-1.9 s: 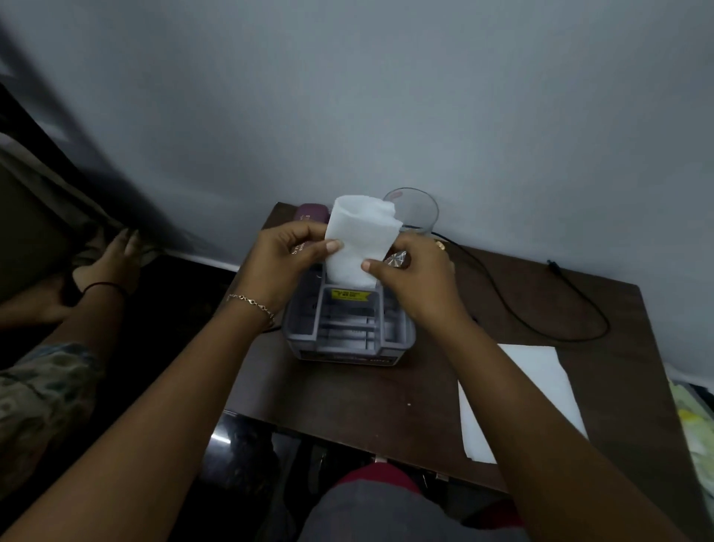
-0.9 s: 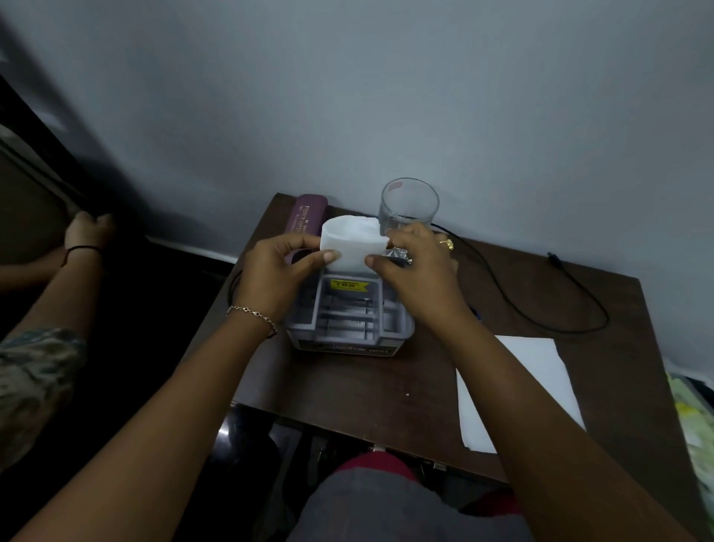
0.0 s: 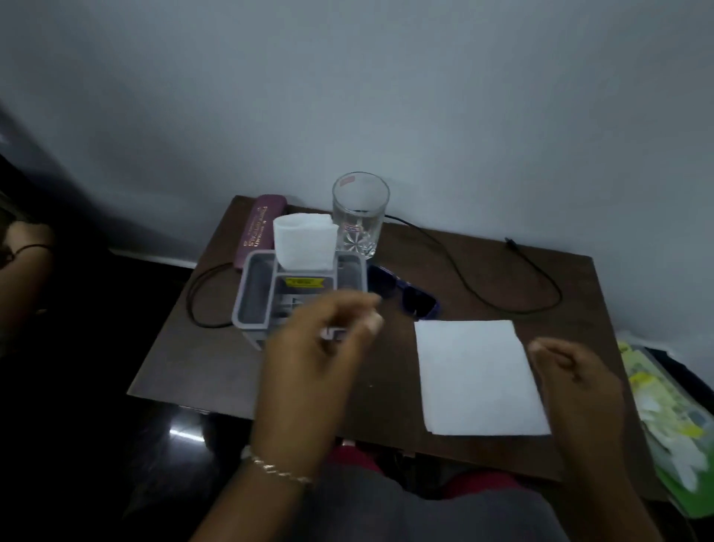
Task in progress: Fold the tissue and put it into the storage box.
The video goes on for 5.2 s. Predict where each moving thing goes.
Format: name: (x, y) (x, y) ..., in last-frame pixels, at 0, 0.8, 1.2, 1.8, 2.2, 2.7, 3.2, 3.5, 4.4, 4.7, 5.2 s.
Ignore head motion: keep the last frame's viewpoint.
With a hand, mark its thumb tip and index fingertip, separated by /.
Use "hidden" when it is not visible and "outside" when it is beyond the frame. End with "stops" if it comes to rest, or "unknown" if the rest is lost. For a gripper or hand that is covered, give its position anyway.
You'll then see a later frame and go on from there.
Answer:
white paper tissue: (477, 378) (500, 376) (499, 375) (495, 373) (494, 373) (506, 387) (519, 366) (524, 377) (550, 461) outside (490, 473)
left hand: (378, 320)/(383, 302) (506, 415)/(490, 339) (507, 415)/(490, 339) (506, 417)/(489, 341) (506, 418)/(485, 341) (470, 358)/(451, 337) (501, 334)/(504, 311) (466, 308)/(485, 296) (420, 336)/(475, 337) (514, 395)/(517, 463) (511, 462)/(461, 429)
right hand: (532, 349)/(532, 342) (513, 333)/(511, 327) (508, 343)/(512, 338) (520, 339)/(518, 342) (526, 351)/(522, 352) (553, 361)/(554, 358) (579, 344)/(531, 324) (558, 346)/(511, 331) (599, 411)/(587, 440) (570, 455)/(600, 519) (597, 400)/(564, 370)

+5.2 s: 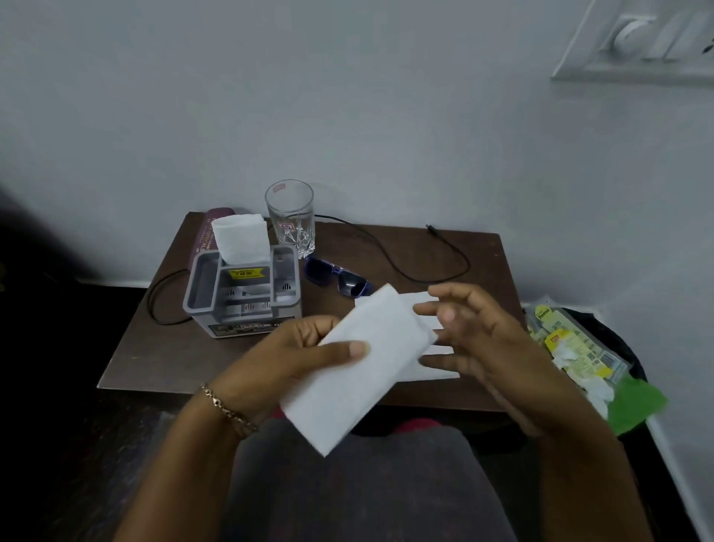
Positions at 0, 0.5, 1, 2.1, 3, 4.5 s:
white paper tissue: (359, 369) (362, 333) (367, 335) (372, 334) (352, 337) (232, 251)
left hand: (371, 358)/(360, 358) (370, 321)/(362, 319) (368, 326)/(371, 321) (374, 324)/(374, 323) (340, 307)/(344, 318) (197, 227)/(197, 219)
right hand: (431, 311)/(421, 299) (406, 298)/(400, 281) (417, 286)/(408, 286) (397, 287)/(390, 285) (359, 316)/(351, 308) (244, 278)/(253, 258)

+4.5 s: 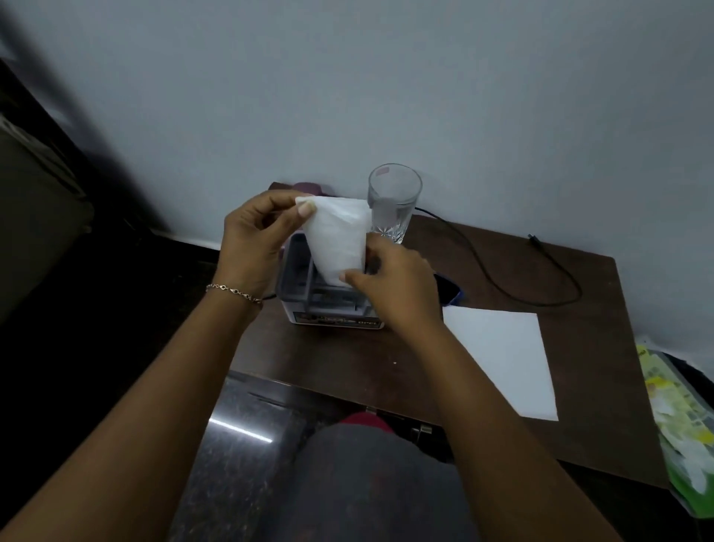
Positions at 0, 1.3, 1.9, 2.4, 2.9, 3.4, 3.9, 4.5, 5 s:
white paper tissue: (504, 355) (504, 355) (481, 357) (501, 339) (463, 368) (466, 369) (466, 412) (427, 313) (373, 288)
left hand: (309, 207)/(312, 199) (311, 235)/(295, 215) (474, 343)/(423, 328) (519, 326)/(517, 324) (436, 360)/(439, 349) (406, 334)/(424, 332) (469, 389)/(460, 397) (412, 308)/(423, 306) (352, 274)/(354, 256)
right hand: (343, 269)/(352, 247) (344, 259)/(351, 233) (514, 372)/(526, 360) (558, 341)/(516, 344) (492, 371)/(483, 358) (508, 361)/(504, 368) (486, 393)/(502, 391) (421, 346)/(419, 330) (356, 316)/(352, 295)

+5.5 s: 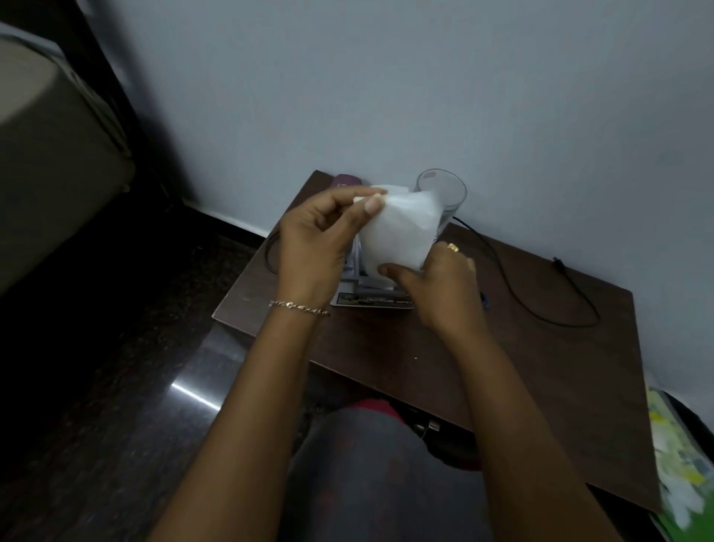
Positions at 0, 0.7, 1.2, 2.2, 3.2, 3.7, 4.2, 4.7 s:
white paper tissue: (397, 237) (391, 245) (388, 249) (396, 285) (546, 365) (539, 359) (631, 378) (631, 378)
grey plastic storage box: (366, 282) (366, 282) (366, 282) (389, 290) (535, 374) (535, 374) (552, 377) (631, 387)
left hand: (375, 202)/(376, 183) (380, 208)/(378, 197) (365, 231)/(353, 207) (347, 283)/(348, 250) (557, 378)/(540, 283) (559, 325)/(559, 313) (502, 340)/(517, 326) (582, 348)/(603, 339)
right hand: (383, 260)/(400, 247) (396, 266)/(402, 240) (382, 262)/(398, 243) (451, 298)/(447, 276) (556, 390)/(614, 312) (583, 335)/(584, 321) (605, 399)/(591, 373) (683, 411)/(654, 398)

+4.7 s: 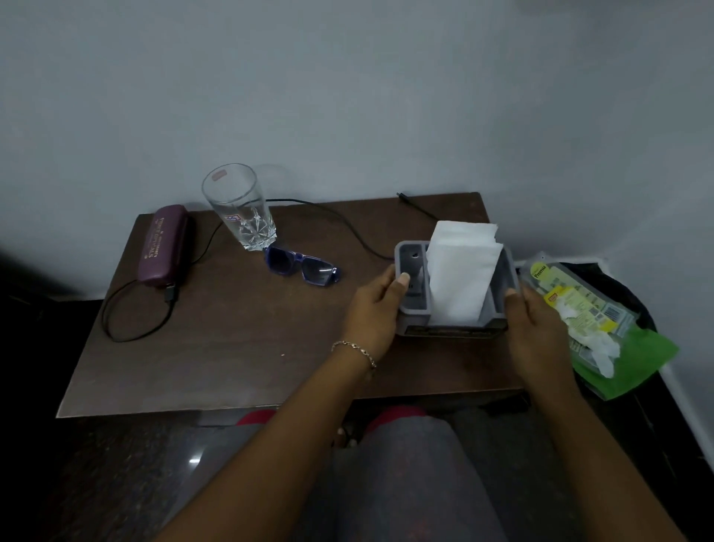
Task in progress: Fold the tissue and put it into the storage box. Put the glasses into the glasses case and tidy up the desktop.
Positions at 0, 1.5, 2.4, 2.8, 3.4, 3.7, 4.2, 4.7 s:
grey plastic storage box: (455, 291) (445, 290) (455, 287) (420, 237) (414, 221) stops
black USB cable: (347, 224) (250, 270) (238, 277) stops
blue sunglasses: (301, 266) (301, 266) (301, 266) (301, 266) (301, 266) (301, 266) (297, 265) (410, 289)
left hand: (406, 274)/(418, 258) (219, 284)/(224, 275) (410, 342)/(387, 290) (388, 293)/(369, 249) (354, 268)/(328, 233) (281, 290)/(263, 271) (275, 279)/(254, 245) (368, 301)/(360, 266)
right hand: (512, 288)/(494, 286) (211, 371)/(219, 326) (458, 335)/(495, 288) (429, 272)/(448, 246) (431, 270)/(462, 237) (359, 297)/(363, 273) (325, 293)/(320, 268) (445, 306)/(447, 264)

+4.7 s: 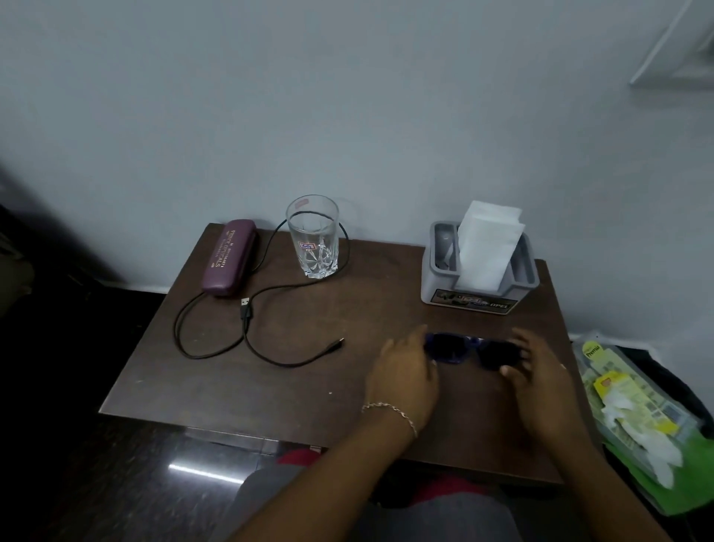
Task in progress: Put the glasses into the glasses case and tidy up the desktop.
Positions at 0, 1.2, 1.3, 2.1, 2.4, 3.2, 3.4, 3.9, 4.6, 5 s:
blue sunglasses: (474, 351) (469, 368) stops
purple glasses case: (230, 257) (225, 254) (224, 258) (300, 380) (365, 409) (376, 351) (395, 371) (375, 403) (362, 419) (358, 421)
left hand: (426, 354)/(423, 316) (201, 257)/(214, 263) (205, 264)/(221, 265) (279, 382)/(293, 352) (362, 416)/(360, 386) (391, 384)/(360, 354) (429, 393)/(402, 389) (346, 406)/(337, 350) (342, 455)/(346, 383) (337, 463)/(333, 391)
right hand: (503, 374)/(510, 330) (227, 229)/(243, 232) (225, 232)/(240, 235) (321, 353)/(334, 349) (376, 410)/(396, 379) (365, 410)/(362, 387) (375, 434)/(392, 393) (420, 430)/(409, 403) (413, 412)/(399, 392) (364, 452)/(372, 431)

